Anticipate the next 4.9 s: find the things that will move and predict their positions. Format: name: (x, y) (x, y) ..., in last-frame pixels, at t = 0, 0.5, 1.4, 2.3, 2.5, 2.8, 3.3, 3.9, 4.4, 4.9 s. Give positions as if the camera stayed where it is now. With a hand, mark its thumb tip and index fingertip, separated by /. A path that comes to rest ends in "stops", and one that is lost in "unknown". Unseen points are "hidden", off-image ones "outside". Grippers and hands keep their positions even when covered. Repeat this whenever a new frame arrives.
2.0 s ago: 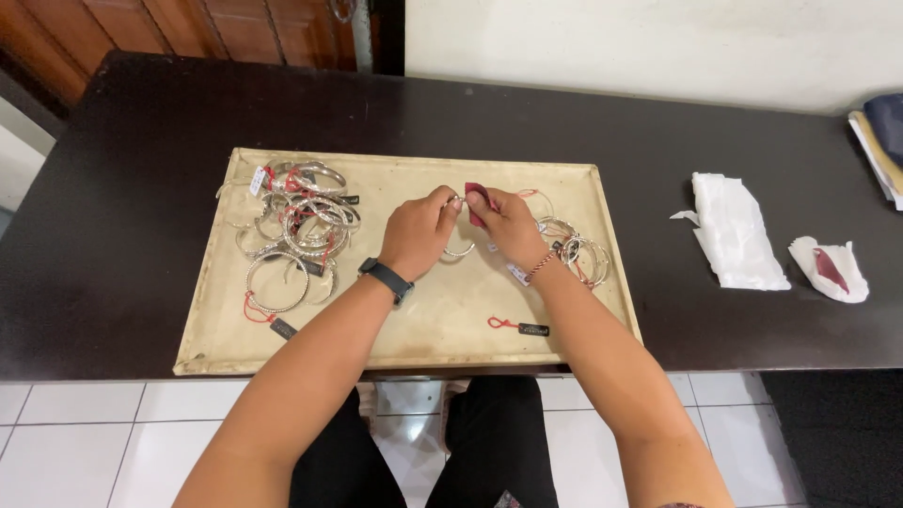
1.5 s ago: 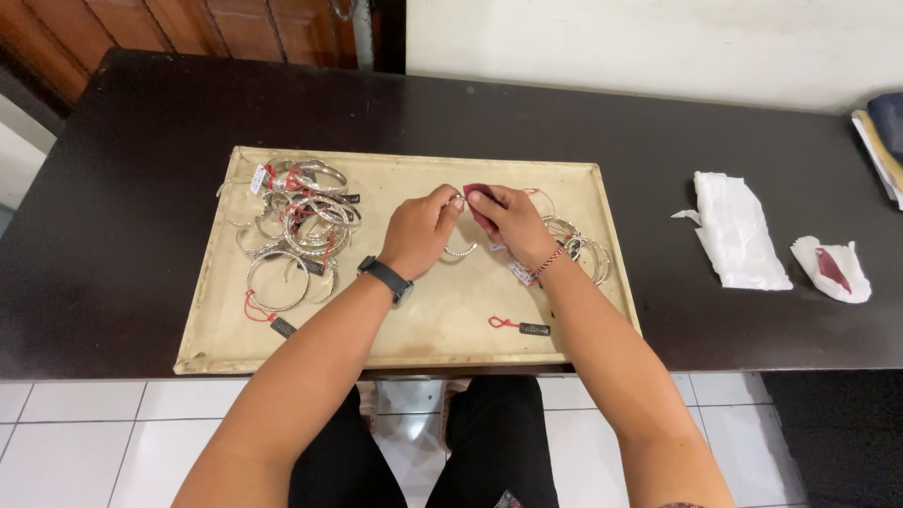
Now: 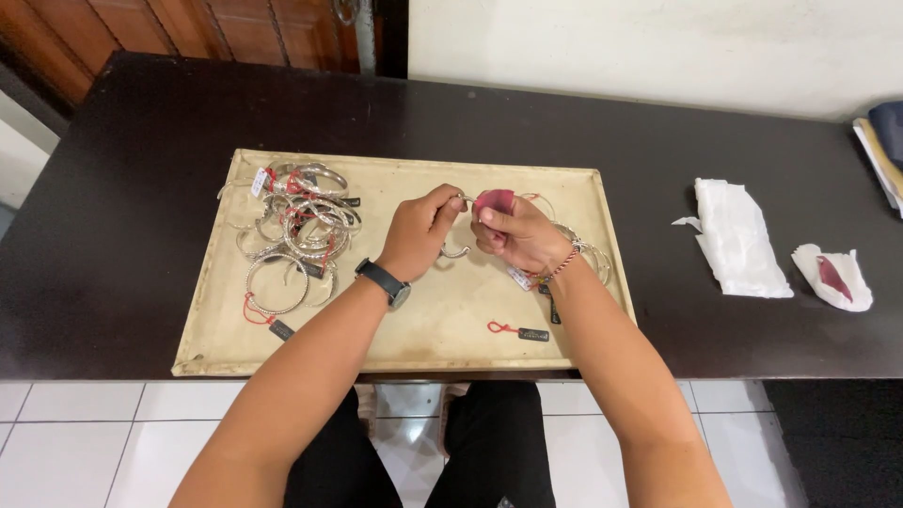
maroon polishing cloth: (494, 202) (491, 204) (495, 197) (488, 207) (492, 200) (489, 213) (485, 222) (483, 209) (475, 219) (478, 218)
left hand: (455, 198)/(463, 206) (459, 195)/(465, 200) (464, 200)/(465, 207) (466, 206)/(467, 213) (463, 203)/(462, 216) (464, 204)/(463, 212) (467, 208)/(467, 211) (459, 209)/(456, 213) (461, 212)/(447, 226) (453, 198)/(448, 219)
right hand: (481, 211)/(480, 212) (475, 212)/(476, 213) (483, 196)/(477, 213) (478, 192)/(483, 225) (478, 193)/(481, 216) (477, 203)/(481, 217) (474, 202)/(481, 220) (471, 207)/(480, 222) (474, 220)/(472, 216) (469, 212)/(467, 211)

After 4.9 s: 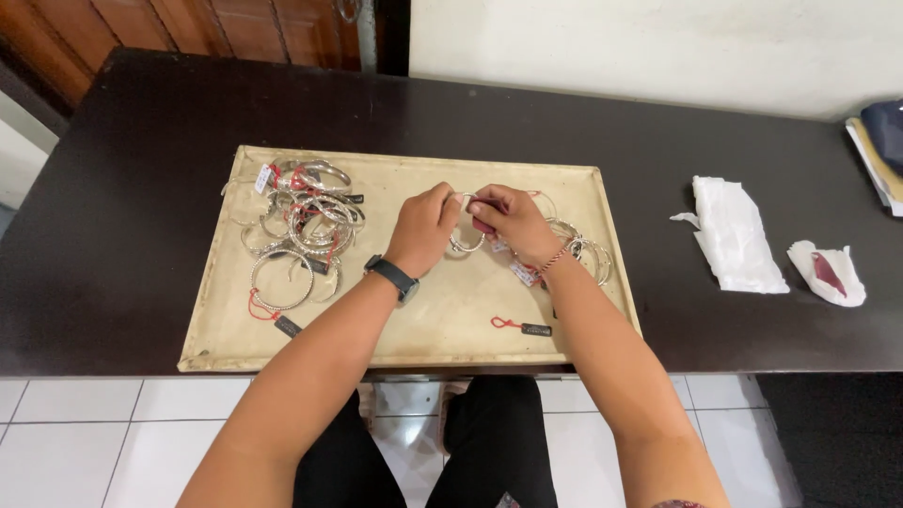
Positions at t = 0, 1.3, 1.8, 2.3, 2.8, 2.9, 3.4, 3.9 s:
maroon polishing cloth: (481, 214) (483, 198) (498, 184) (493, 193) (494, 203) (492, 201) (493, 188) (505, 182)
rounded silver bangle with tag: (464, 223) (458, 198) (485, 200) (471, 195) (474, 195) (472, 193) (459, 195) (456, 202)
left hand: (457, 195)/(451, 215) (447, 179)/(444, 182) (482, 215)/(473, 210) (481, 208)/(465, 213) (483, 211)/(466, 214) (482, 208)/(466, 213) (444, 191)/(453, 210) (454, 195)/(455, 216)
right hand: (472, 209)/(469, 208) (472, 203)/(472, 215) (485, 192)/(488, 195) (475, 198)/(474, 200) (482, 205)/(481, 203) (480, 201)/(482, 205) (482, 199)/(484, 205) (494, 190)/(496, 187)

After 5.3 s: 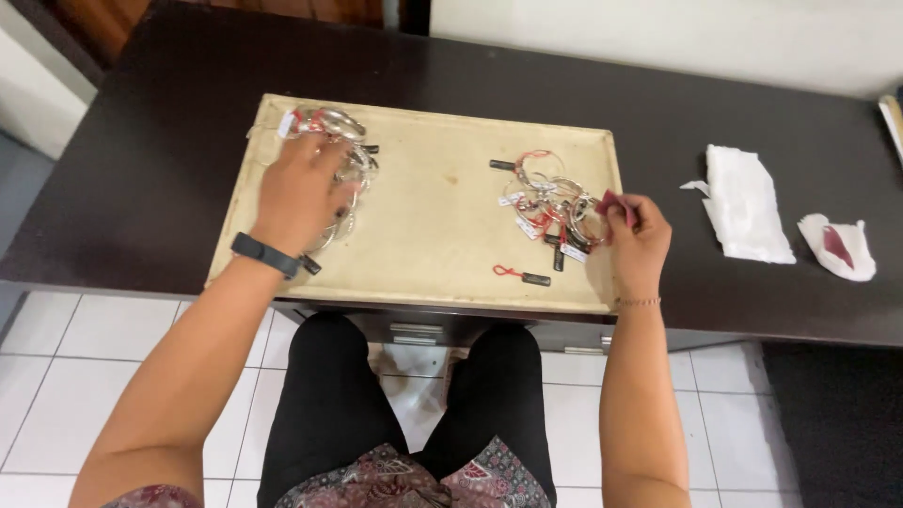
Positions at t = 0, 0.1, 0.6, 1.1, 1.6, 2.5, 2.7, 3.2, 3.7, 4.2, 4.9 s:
maroon polishing cloth: (615, 206) (608, 216) (588, 229) (589, 235) (574, 240) (622, 266) (612, 253) (447, 169) (443, 168) (452, 167) (479, 168)
flat silver cuff bangle with tag: hidden hidden hidden hidden hidden (594, 253) (588, 237) (425, 170) (424, 161) (402, 158) (443, 166)
left hand: (353, 187)/(346, 149) (390, 204)/(393, 171) (525, 236)/(533, 224) (527, 239)/(528, 236) (513, 245)/(518, 236) (475, 265)/(489, 237) (353, 293)/(364, 265) (401, 211)/(405, 191) (405, 181)/(408, 171) (400, 168)/(407, 163) (431, 203)/(440, 164)
right hand: (611, 209)/(611, 205) (607, 220)/(606, 216) (587, 233)/(585, 230) (589, 239)/(587, 236) (577, 245)/(577, 238) (609, 276)/(609, 266) (598, 262)/(598, 254) (438, 180)/(439, 177) (428, 173)/(435, 168) (433, 179)/(440, 161) (475, 157)/(466, 165)

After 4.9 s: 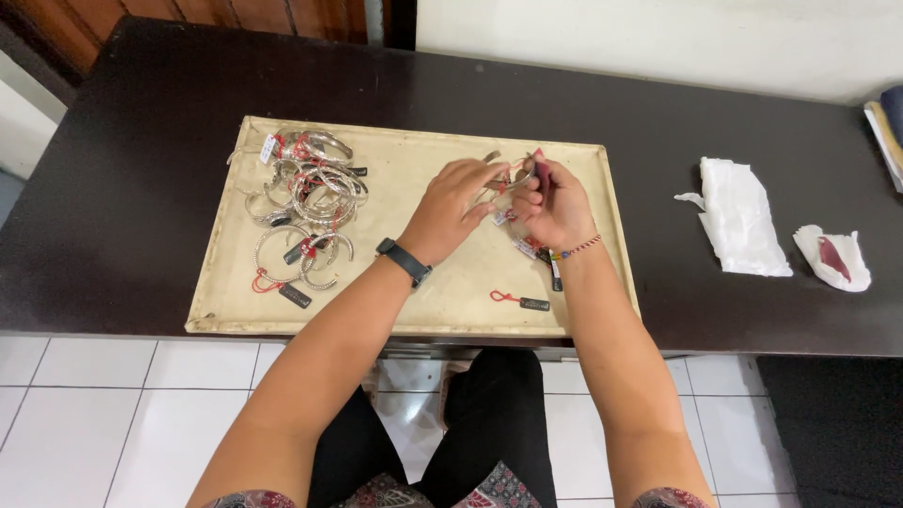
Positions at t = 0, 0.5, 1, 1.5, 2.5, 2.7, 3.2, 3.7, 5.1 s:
maroon polishing cloth: (542, 174) (544, 165) (563, 153) (537, 162) (494, 175) (493, 176) (500, 196) (490, 205) (487, 208)
flat silver cuff bangle with tag: (508, 168) (507, 157) (520, 137) (504, 159) (487, 189) (486, 187) (486, 183) (478, 185) (473, 184)
left hand: (492, 203)/(507, 165) (487, 194)/(483, 153) (479, 184)/(482, 207) (464, 195)/(465, 169) (478, 180)/(484, 195) (470, 175)/(479, 189) (482, 172)/(482, 192) (475, 173)/(474, 202) (456, 161)/(461, 188)
right hand: (539, 161)/(529, 169) (545, 154)/(532, 161) (558, 148)/(544, 155) (529, 157)/(522, 166) (491, 184)/(501, 177) (528, 154)/(488, 175) (506, 167)/(503, 187) (483, 185)/(485, 216) (487, 184)/(492, 213)

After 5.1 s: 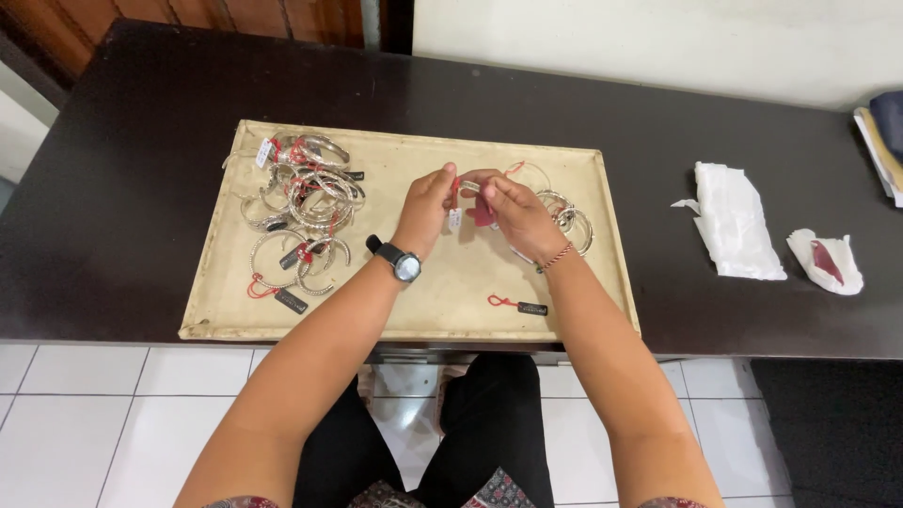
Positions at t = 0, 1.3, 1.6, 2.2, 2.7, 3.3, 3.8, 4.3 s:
left hand: (453, 163)/(458, 191) (474, 182)/(465, 213) (462, 173)/(460, 200) (477, 183)/(469, 212) (488, 178)/(487, 201) (467, 187)/(471, 192) (474, 180)/(476, 195) (464, 171)/(465, 192)
right hand: (484, 187)/(489, 215) (474, 200)/(480, 215) (474, 205)/(482, 220) (467, 204)/(478, 221) (475, 202)/(482, 224) (473, 203)/(482, 222) (478, 200)/(467, 211) (478, 199)/(474, 221)

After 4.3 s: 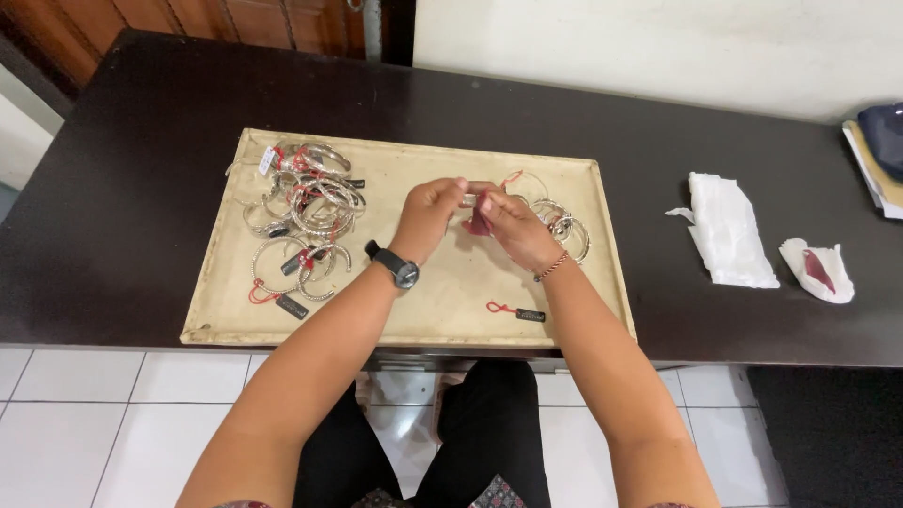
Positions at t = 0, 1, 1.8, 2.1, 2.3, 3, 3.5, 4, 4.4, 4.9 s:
left hand: (464, 180)/(466, 200) (448, 167)/(453, 191) (468, 191)/(472, 202) (455, 167)/(456, 189) (456, 176)/(460, 201) (458, 180)/(460, 209) (457, 175)/(455, 199) (457, 174)/(449, 196) (464, 178)/(460, 210) (476, 185)/(478, 214)

